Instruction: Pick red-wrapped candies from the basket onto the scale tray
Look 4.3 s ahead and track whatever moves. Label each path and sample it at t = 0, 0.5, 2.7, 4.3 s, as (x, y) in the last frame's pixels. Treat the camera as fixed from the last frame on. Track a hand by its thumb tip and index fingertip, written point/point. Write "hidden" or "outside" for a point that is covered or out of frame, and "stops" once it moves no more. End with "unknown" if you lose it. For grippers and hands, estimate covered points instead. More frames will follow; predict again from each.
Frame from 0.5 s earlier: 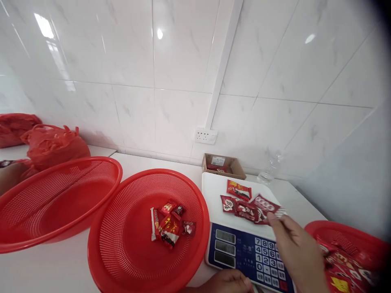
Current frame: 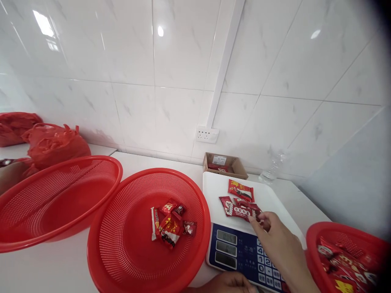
right hand: (250, 215)/(256, 219) (241, 217)/(232, 212) outside outside/(318, 264)

